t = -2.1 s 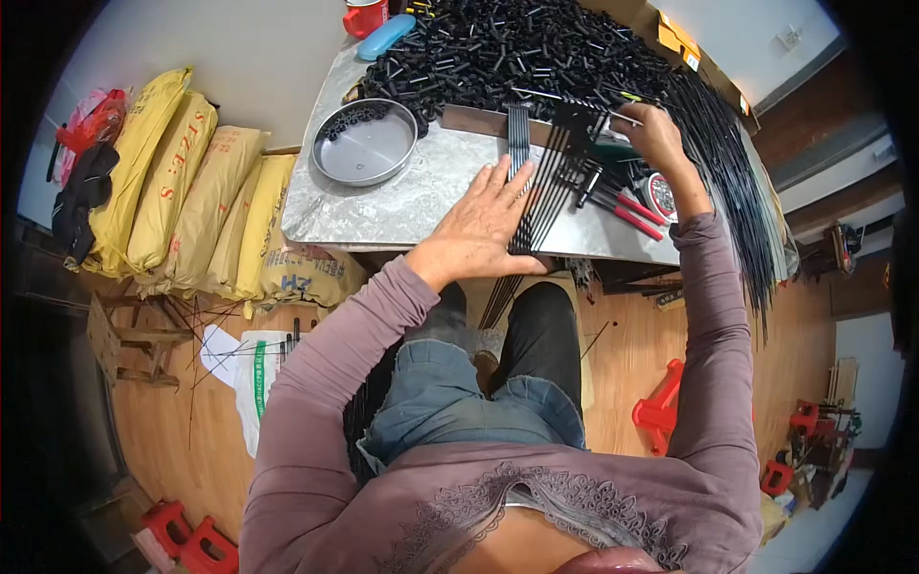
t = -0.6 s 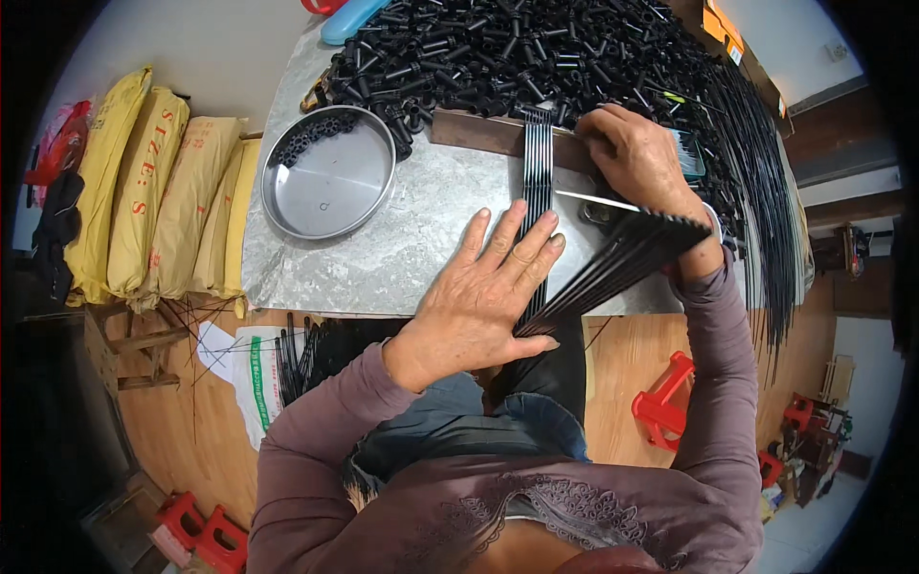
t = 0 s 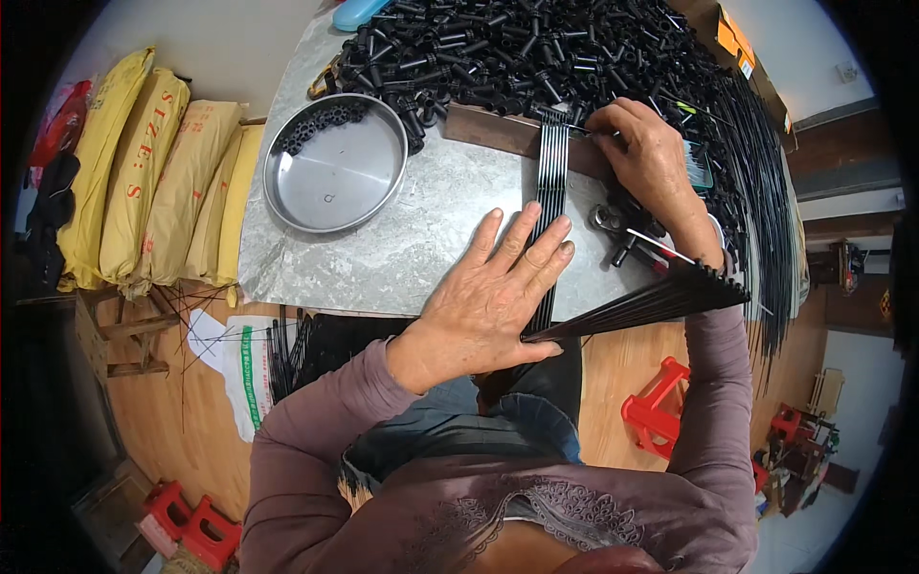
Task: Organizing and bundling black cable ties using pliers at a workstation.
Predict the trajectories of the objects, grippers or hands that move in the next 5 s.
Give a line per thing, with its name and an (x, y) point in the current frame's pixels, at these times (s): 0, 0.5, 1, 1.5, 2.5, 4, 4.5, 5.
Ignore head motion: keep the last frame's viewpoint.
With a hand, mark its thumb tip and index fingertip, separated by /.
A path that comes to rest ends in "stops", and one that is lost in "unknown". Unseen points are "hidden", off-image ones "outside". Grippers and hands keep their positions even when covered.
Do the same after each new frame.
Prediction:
bundle of black umbrella ribs: (546, 301) (546, 302) (545, 306) (546, 305) (548, 303) (544, 299) (548, 303) (542, 281)
thin silver wire: (689, 261) (684, 252) (679, 310) (683, 284) (689, 232) (676, 183) (635, 230) (537, 256)
thin silver wire: (572, 126) (570, 126) (566, 123) (562, 121) (559, 117) (558, 122) (560, 121) (550, 122)
right hand: (607, 135)/(600, 122) (602, 131)/(594, 121) (592, 126)/(587, 119) (590, 123)/(584, 116) (589, 123)/(575, 113) (586, 128)/(571, 118) (582, 127)/(569, 116) (573, 126)/(563, 116)

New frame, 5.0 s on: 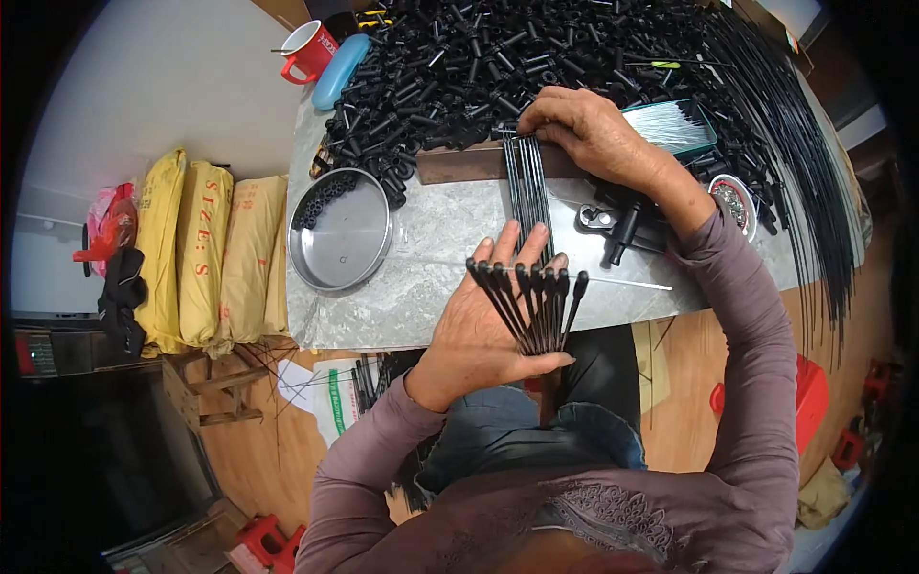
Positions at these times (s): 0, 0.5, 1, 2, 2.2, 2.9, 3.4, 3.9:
thin silver wire: (531, 271) (511, 289) (489, 307) (503, 268) (506, 301) (540, 336) (555, 321) (569, 288)
right hand: (541, 131)/(527, 125) (534, 130)/(525, 123) (544, 129)/(531, 124) (539, 129)/(527, 128) (538, 130)/(526, 129) (527, 129)/(516, 118) (570, 134)/(569, 127) (543, 130)/(539, 123)

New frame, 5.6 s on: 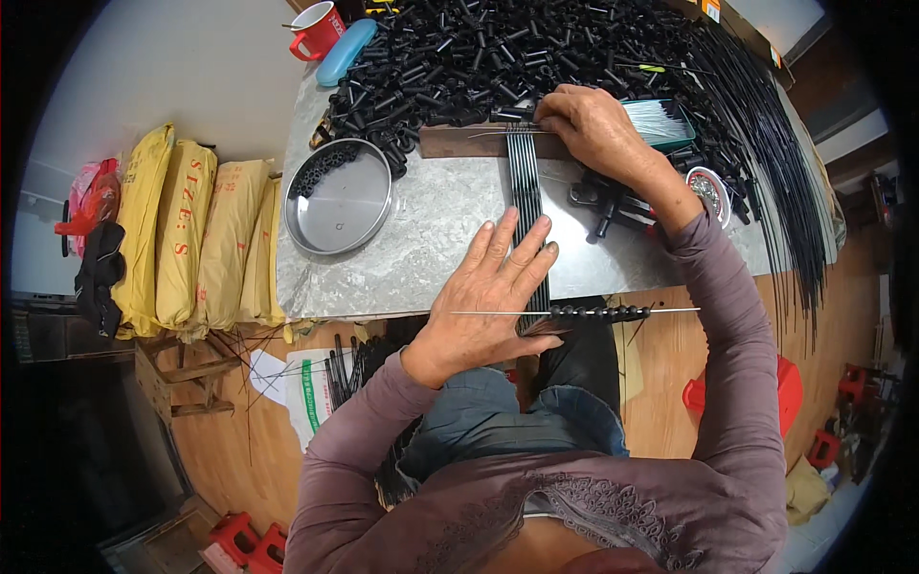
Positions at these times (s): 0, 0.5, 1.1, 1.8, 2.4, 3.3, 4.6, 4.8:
bundle of black umbrella ribs: (536, 294) (536, 294) hidden hidden (534, 286) (524, 397) (507, 315) (517, 321)
thin silver wire: (577, 311) (590, 307) hidden hidden (595, 270) hidden (504, 276) (523, 285)
thin silver wire: (510, 133) (508, 132) (505, 130) (493, 131) (482, 133) hidden (501, 265) (519, 276)
right hand: (548, 119)/(547, 118) (545, 118)/(539, 115) (541, 117)/(534, 109) (548, 105)/(539, 92) (537, 172)/(506, 157) (560, 421)/(558, 415) (516, 417)/(513, 400) (519, 431)/(515, 415)

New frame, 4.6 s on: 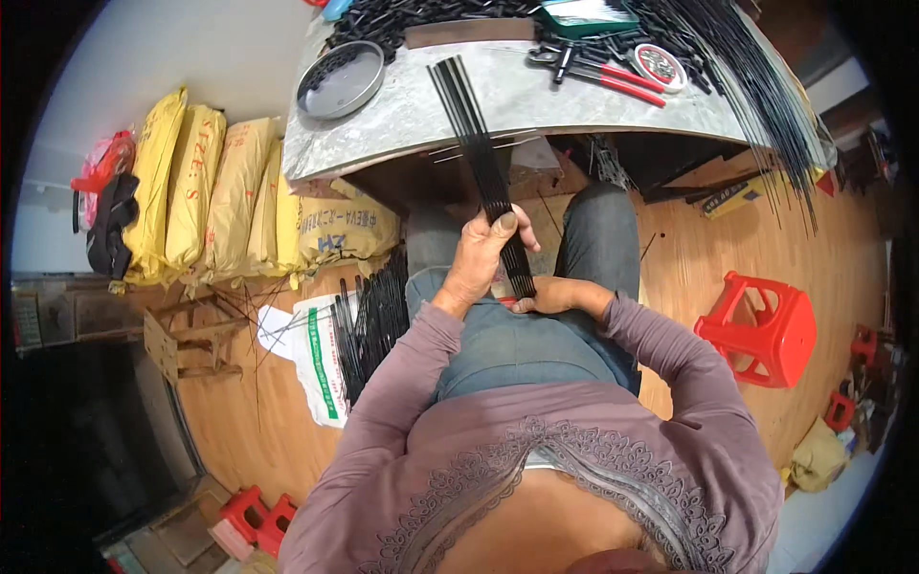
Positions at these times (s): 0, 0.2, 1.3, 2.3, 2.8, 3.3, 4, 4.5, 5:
bundle of black umbrella ribs: (491, 187) (502, 190) (555, 256) (558, 247) (562, 228) (552, 225) (551, 242) (533, 262) (534, 263)
thin silver wire: (485, 149) (503, 155) (558, 169) (575, 182) (578, 173) (567, 170) (561, 173) (540, 179) (542, 177)
thin silver wire: (481, 139) (498, 147) (556, 161) (571, 173) (573, 166) (562, 162) (556, 164) (535, 168) (538, 167)
long black plastic umbrella runner: (563, 63) (563, 63) (563, 63) (563, 69) outside (480, 20) (489, 82) (461, 160) (460, 157)
short black plastic umbrella cap: hidden hidden hidden hidden hidden hidden (524, 100) (506, 168) (512, 165)
left hand: (512, 212)/(525, 222) (520, 229)/(534, 234) (563, 184)/(570, 164) (541, 74)/(565, 68) outside outside (526, 96)/(533, 95) (492, 149)/(506, 153) (503, 148)/(508, 144)
right hand: (514, 313)/(511, 300) (519, 330)/(514, 317) (616, 179)/(607, 182) (556, 217)/(528, 218) (559, 205)/(534, 208) (549, 200)/(525, 206) (549, 199)/(532, 202) (528, 207)/(508, 211) (528, 209)/(510, 212)

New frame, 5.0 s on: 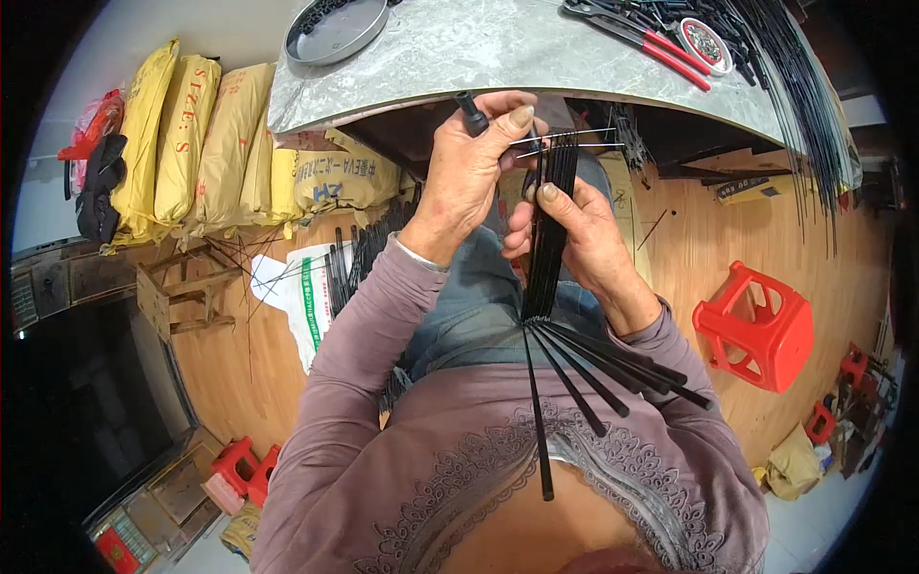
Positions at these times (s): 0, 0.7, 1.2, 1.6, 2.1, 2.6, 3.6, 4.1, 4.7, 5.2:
thin silver wire: (567, 146) (567, 146) (570, 144) (572, 145) (564, 147) (537, 138) (543, 143) (553, 144) (574, 154) (561, 153)
thin silver wire: (563, 135) (563, 134) (562, 131) (570, 133) (563, 134) (534, 134) (538, 139) (548, 140) (560, 145) (577, 140)
long black plastic umbrella runner: (472, 115) (476, 112) (475, 105) (470, 109) (497, 140) (500, 147) (500, 167) (506, 179) (463, 157) (527, 114)
short black plastic umbrella cap: (533, 129) (536, 133) (534, 128) (533, 124) (519, 122) (510, 124) (506, 133) (513, 136) (539, 139) hidden
left hand: (524, 109)/(530, 104) (531, 114)/(529, 100) (534, 114)/(529, 105) (519, 106)/(519, 101) (528, 159)/(520, 135) (516, 158)/(517, 134) (508, 159)/(506, 146) (518, 170)/(512, 154) (431, 88)/(491, 104) (544, 90)/(555, 105)
right hand: (547, 182)/(525, 182) (548, 182)/(529, 191) (544, 181)/(530, 189) (542, 183)/(534, 171) (535, 194)/(534, 196) (517, 199)/(516, 221) (516, 209)/(529, 234) (518, 217)/(520, 231) (533, 191)/(537, 150) (533, 189)/(531, 172)

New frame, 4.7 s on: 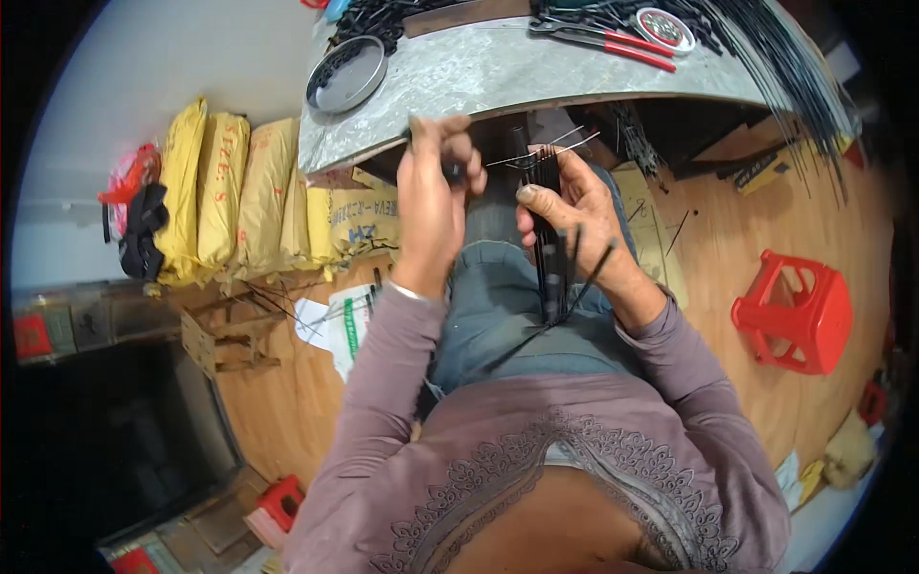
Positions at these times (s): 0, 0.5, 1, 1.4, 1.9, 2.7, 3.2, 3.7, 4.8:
thin silver wire: (553, 154) (540, 154) (531, 153) (530, 154) (527, 153) (539, 164) (537, 158) (541, 153) (547, 157)
long black plastic umbrella runner: (448, 165) (505, 120) (502, 123) (501, 128) (498, 128) (500, 128) (516, 127) (511, 126) (508, 128)
left hand: (422, 118)/(476, 124) (507, 102)/(526, 114) (498, 112)/(522, 102) (494, 121)/(523, 113) (485, 119)/(511, 110) (518, 179)/(515, 145) (531, 179)/(532, 150) (523, 174)/(527, 138) (517, 176)/(529, 141)
right hand: (521, 191)/(522, 157) (521, 189)/(520, 176) (515, 183)/(522, 181) (520, 178)/(518, 178) (516, 175)/(514, 175) (520, 204)/(522, 203) (542, 195)/(513, 192) (540, 179)/(505, 167) (540, 177)/(510, 171)

